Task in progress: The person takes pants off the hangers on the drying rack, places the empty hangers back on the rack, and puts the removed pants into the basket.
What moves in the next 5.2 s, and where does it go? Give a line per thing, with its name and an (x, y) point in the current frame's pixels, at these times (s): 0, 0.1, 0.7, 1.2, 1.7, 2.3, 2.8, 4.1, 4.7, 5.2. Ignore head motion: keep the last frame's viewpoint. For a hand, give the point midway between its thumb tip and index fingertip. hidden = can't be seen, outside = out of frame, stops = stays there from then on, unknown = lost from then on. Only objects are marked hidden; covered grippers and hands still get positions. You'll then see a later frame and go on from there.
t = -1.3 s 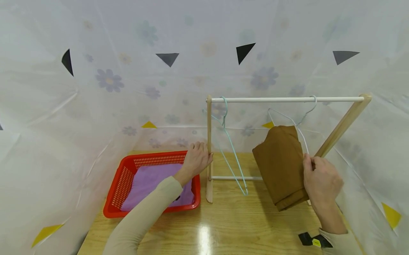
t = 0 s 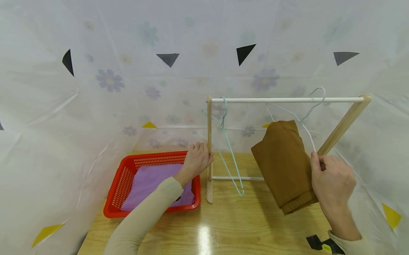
brown folded pants: (284, 165) (284, 166) (285, 173) (285, 179) (285, 184) (287, 187) (288, 189) (284, 190) stops
white wire hanger: (300, 123) (301, 123) (301, 131) (301, 137) (301, 143) (307, 148) (306, 151) (303, 151) (306, 152) (307, 154)
left hand: (210, 152) (210, 152) (210, 153) (211, 156) (217, 168) (236, 182) (258, 191) (273, 184) (275, 184) (273, 180)
right hand: (319, 159) (320, 160) (321, 167) (321, 176) (322, 184) (326, 193) (324, 194) (318, 196) (320, 196) (321, 197)

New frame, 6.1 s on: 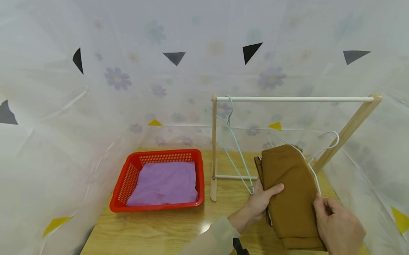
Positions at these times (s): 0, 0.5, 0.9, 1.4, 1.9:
brown folded pants: (292, 196) (295, 196) (293, 193) (292, 190) (289, 185)
white wire hanger: (307, 162) (314, 161) (316, 162) (319, 162) (324, 164)
left hand: (283, 180) (287, 179) (284, 176) (283, 174) (278, 168)
right hand: (323, 202) (330, 202) (333, 203) (333, 204) (336, 205)

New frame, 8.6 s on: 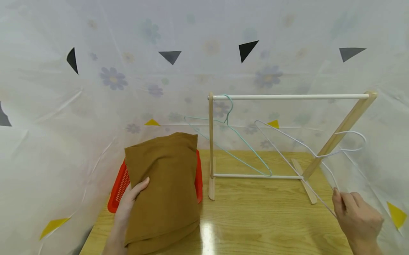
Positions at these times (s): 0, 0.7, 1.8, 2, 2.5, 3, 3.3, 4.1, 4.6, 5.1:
brown folded pants: (163, 191) (152, 171) (142, 158) (142, 156) (146, 155) (149, 156) (151, 157) (157, 164) (157, 167) (157, 173)
left hand: (151, 175) (137, 160) (137, 157) (138, 157) (143, 155) (147, 156) (149, 155) (157, 163) (155, 169) (153, 176)

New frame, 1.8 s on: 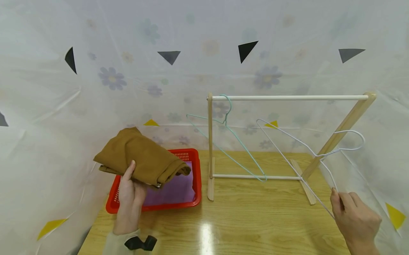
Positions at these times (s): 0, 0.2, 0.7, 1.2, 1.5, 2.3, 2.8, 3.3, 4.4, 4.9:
brown folded pants: (141, 159) (141, 157) (145, 155) (148, 157) (150, 157) (156, 164) (156, 168) (156, 174) (155, 177) (155, 179)
left hand: (136, 158) (137, 157) (142, 156) (146, 157) (147, 156) (156, 163) (154, 169) (152, 176) (141, 192) (127, 189)

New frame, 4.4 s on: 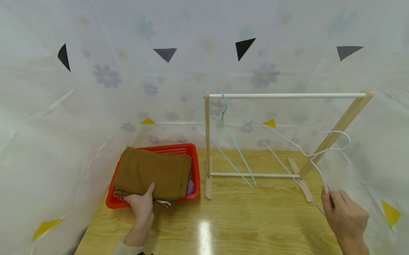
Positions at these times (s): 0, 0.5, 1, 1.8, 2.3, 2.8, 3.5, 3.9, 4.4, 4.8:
left hand: (138, 190) (124, 188) (126, 176) (165, 181) (164, 199) (166, 201) (166, 197) (165, 189) (173, 190) (173, 184)

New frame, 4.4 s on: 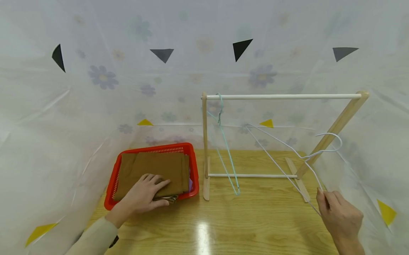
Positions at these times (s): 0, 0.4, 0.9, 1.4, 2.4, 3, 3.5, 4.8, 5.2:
left hand: (171, 191) (170, 185) (171, 186) (172, 186) (159, 170) (151, 167) (152, 169) (151, 163) (155, 158)

